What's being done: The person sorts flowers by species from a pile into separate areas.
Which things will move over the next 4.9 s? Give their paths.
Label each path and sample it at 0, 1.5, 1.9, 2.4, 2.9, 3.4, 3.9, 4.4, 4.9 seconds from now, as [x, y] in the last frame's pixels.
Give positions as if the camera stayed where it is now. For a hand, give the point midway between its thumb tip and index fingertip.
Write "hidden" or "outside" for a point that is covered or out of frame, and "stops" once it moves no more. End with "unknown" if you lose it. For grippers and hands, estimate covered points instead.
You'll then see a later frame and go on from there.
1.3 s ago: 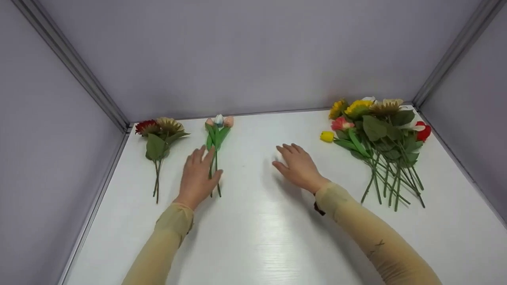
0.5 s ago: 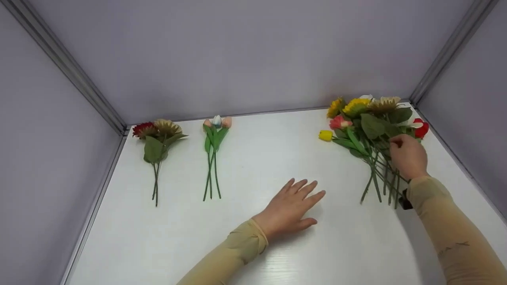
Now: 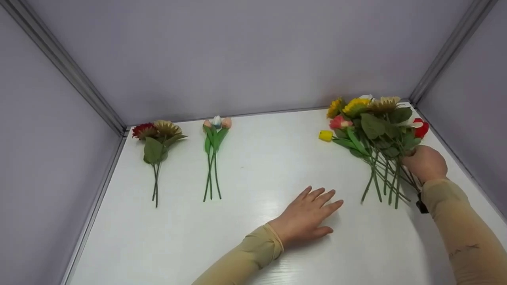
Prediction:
beige sunflower: [391, 128] [351, 123] [282, 135] [265, 139] [264, 139] [258, 138] [183, 134] [153, 149] [151, 152]
right hand: [407, 160] [355, 153] [290, 171] [272, 179] [269, 198] [264, 197] [251, 187] [230, 181] [232, 183]

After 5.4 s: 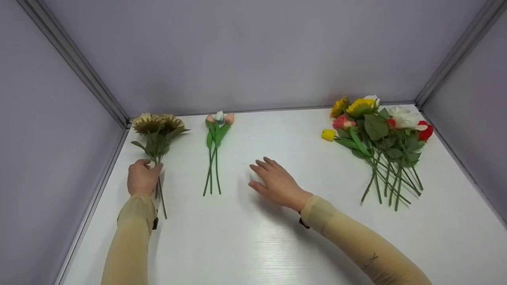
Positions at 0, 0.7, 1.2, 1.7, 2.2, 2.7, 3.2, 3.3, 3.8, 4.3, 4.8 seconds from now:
white rose: [391, 134] [391, 134] [391, 134] [391, 134] [392, 134] [401, 130] [368, 125] [352, 125] [284, 130] [269, 139] [271, 139]
left hand: [157, 161] [219, 142] [299, 185] [329, 210] unknown
right hand: [252, 173] [315, 147] [392, 136] [412, 157] [409, 166] [418, 160] [384, 154] [368, 155] [299, 171] [282, 179] [281, 189]

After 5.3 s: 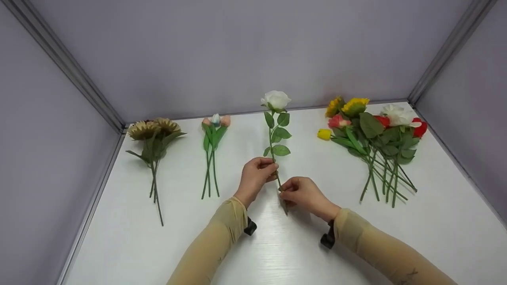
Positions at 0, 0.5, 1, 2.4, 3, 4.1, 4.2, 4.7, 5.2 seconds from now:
white rose: [273, 141] [277, 143] [287, 147] stops
yellow sunflower: [371, 126] [371, 126] [371, 126] [371, 126] [371, 126] [378, 123] [373, 120] [319, 122] [270, 134]
left hand: [277, 162] [280, 158] [288, 157] [313, 165] [349, 212] [344, 206] [341, 201] [307, 158] [279, 149]
right hand: [280, 192] [293, 179] [308, 176] [376, 149] [401, 167] [403, 162] [397, 161] [332, 169] [280, 183]

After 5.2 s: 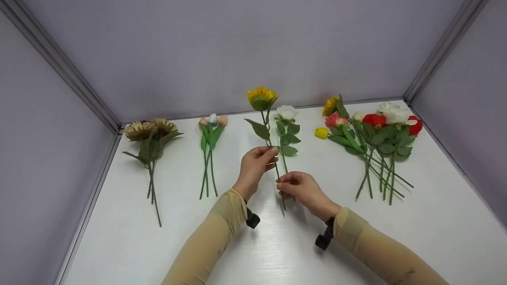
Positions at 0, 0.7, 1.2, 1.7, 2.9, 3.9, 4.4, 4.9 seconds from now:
yellow sunflower: [267, 133] [264, 134] [262, 134] [183, 134] [163, 149] [169, 151] [164, 148] [155, 152]
left hand: [277, 148] [271, 154] [266, 155] [183, 152] [157, 171] [159, 167] [157, 168] [153, 173]
right hand: [278, 182] [272, 186] [267, 186] [247, 177] [233, 178] [242, 175] stops

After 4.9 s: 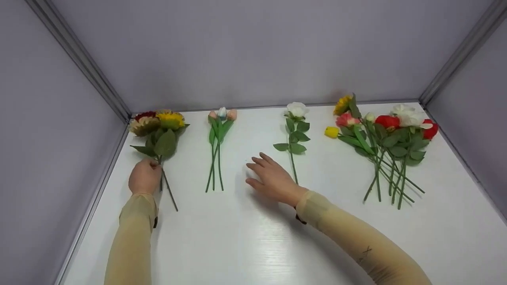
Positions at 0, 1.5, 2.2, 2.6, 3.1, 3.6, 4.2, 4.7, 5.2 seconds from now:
yellow sunflower: [164, 142] [179, 151] [147, 145] [152, 145] [159, 143] stops
left hand: [161, 163] [174, 167] [156, 164] [161, 165] [160, 161] [215, 135] [325, 193] [339, 208] [336, 205]

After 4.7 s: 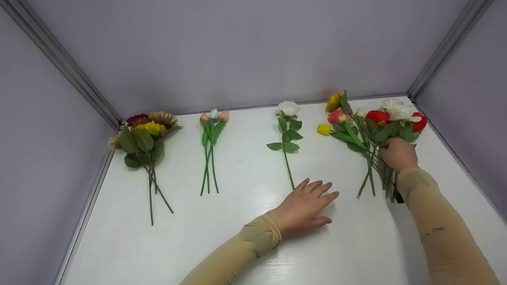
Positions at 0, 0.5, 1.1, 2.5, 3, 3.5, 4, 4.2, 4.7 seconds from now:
yellow sunflower: [352, 116] [354, 110] [312, 107] [245, 136] [149, 132] [139, 141] [144, 138] [146, 139] [150, 141]
left hand: [334, 204] [331, 202] [296, 158] [249, 152] [158, 147] [145, 156] [146, 153] [146, 153] [152, 159]
right hand: [381, 151] [380, 142] [333, 145] [256, 186] [245, 183] [244, 189] [242, 191] [244, 190] [250, 187]

